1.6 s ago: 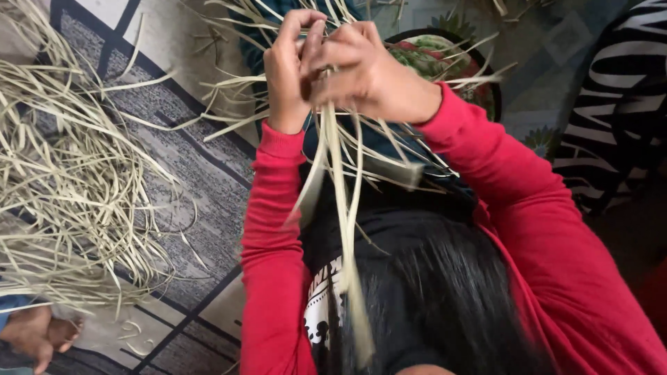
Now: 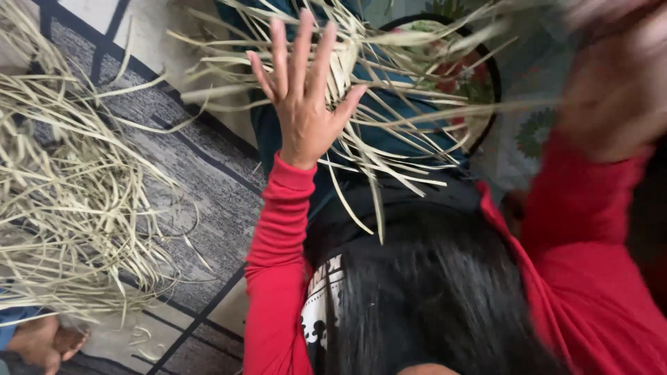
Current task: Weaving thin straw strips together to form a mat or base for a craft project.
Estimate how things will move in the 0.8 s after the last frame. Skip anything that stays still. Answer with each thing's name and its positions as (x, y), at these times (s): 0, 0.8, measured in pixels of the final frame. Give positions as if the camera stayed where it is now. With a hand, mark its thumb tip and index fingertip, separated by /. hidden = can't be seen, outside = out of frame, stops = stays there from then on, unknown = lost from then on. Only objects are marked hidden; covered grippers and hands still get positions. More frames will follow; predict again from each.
left hand: (371, 82)/(333, 32) (300, 98)/(300, 86)
right hand: (605, 45)/(591, 48) (354, 80)/(324, 63)

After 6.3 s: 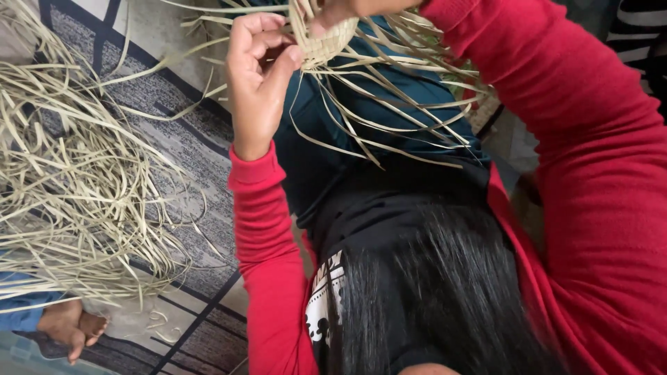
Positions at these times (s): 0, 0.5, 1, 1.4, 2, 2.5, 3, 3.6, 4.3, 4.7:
partly woven straw mat: (323, 40) (329, 37) (319, 44) (313, 52) (313, 56) (325, 62) (326, 49) (296, 58) (310, 25) outside
left hand: (296, 53)/(281, 25) (304, 44)/(299, 44) (293, 42)/(292, 40) (296, 45)/(292, 40) (266, 48)/(260, 35) (321, 36)/(313, 52) (328, 54)/(308, 74) (295, 63)/(282, 75) (286, 66)/(260, 77) outside

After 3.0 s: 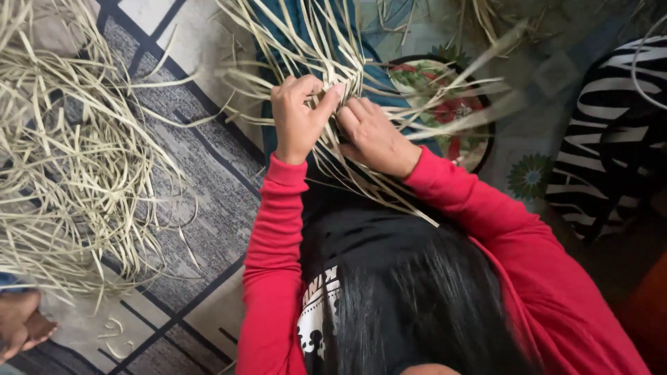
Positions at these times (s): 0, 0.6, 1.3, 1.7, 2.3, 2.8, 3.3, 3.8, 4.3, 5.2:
partly woven straw mat: (340, 83) (318, 82) (340, 59) (278, 17) (349, 109) (367, 104) (367, 103) (366, 113) (357, 113) (341, 112)
left hand: (342, 86)/(322, 98) (316, 87)/(303, 93) (320, 81)/(296, 85) (258, 7)/(254, 15) (343, 130)/(326, 129) (363, 119)/(341, 113) (346, 124)/(342, 116) (342, 115)/(338, 111) (348, 121)/(343, 124) (327, 112)/(334, 111)
right hand: (343, 153)/(345, 121) (306, 212)/(273, 185) (428, 49)/(340, 33) (444, 42)/(400, 26) (507, 117)/(495, 86) (446, 163)/(499, 29) (369, 150)/(408, 79) (376, 161)/(406, 86) (354, 148)/(349, 120) (344, 127)/(343, 98)

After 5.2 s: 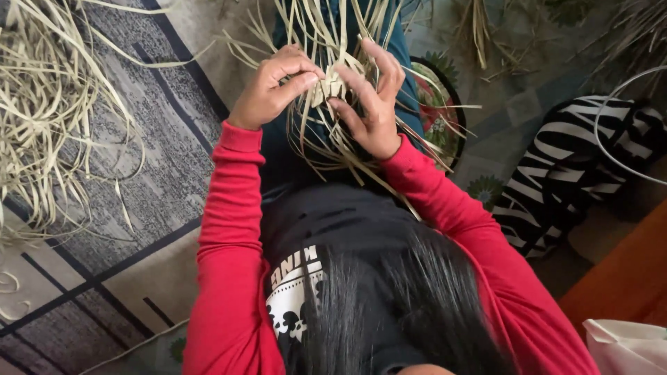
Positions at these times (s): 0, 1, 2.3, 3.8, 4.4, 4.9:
partly woven straw mat: (328, 83) (341, 81) (340, 75) (341, 62) (339, 67) (332, 64)
left hand: (312, 79)/(320, 80) (332, 66)/(337, 59) (327, 106)/(324, 103) (325, 95)/(323, 71) (333, 101)/(329, 87) (340, 93)/(337, 103)
right hand: (327, 100)/(334, 68) (333, 121)/(326, 97) (345, 104)/(322, 88) (345, 111)/(345, 82) (341, 129)/(344, 101) (365, 117)/(360, 96)

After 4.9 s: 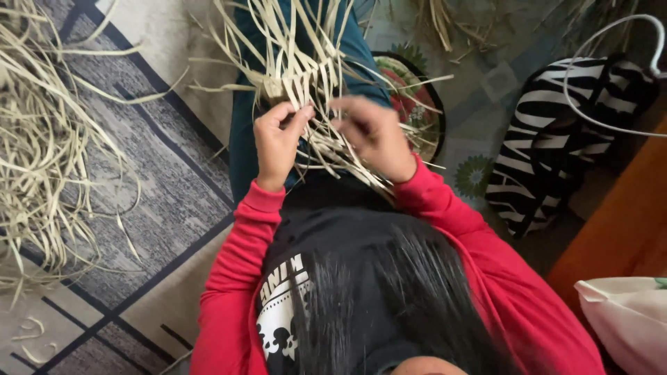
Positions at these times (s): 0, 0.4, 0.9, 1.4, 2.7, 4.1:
partly woven straw mat: (299, 81) (311, 86) stops
left hand: (311, 107)/(311, 116) (319, 114)/(321, 120) (314, 115)/(316, 120) (318, 118)/(318, 123) (319, 99)/(320, 96) (307, 106)/(314, 99)
right hand: (337, 127)/(328, 107) (345, 98)/(342, 84) (346, 80)/(342, 82) (338, 84)/(341, 86) (333, 98)/(329, 89) (347, 92)/(345, 91)

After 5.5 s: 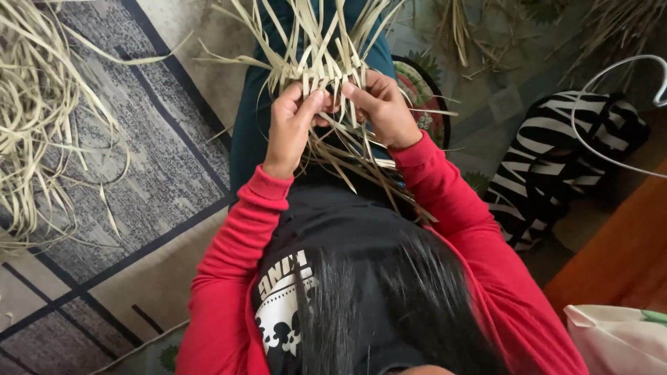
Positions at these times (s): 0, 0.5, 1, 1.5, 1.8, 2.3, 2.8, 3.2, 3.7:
partly woven straw mat: (321, 75) (325, 71) (327, 74) (328, 75) (329, 75) (329, 76) (331, 76) (331, 76) (337, 76)
left hand: (318, 96)/(326, 89) (316, 95)/(331, 93) (317, 95)/(324, 98) (314, 99)/(324, 106) (316, 98)/(326, 106) (332, 99)/(331, 100) (329, 97)/(332, 101) (329, 95)/(332, 97) (371, 97)/(366, 80)
right hand: (349, 89)/(346, 93) (353, 88)/(346, 85) (350, 88)/(351, 94) (350, 90)/(350, 97) (352, 91)/(352, 98) (351, 92)/(351, 99) (351, 97)/(352, 96) (352, 95)/(358, 100) (357, 94)/(367, 101)

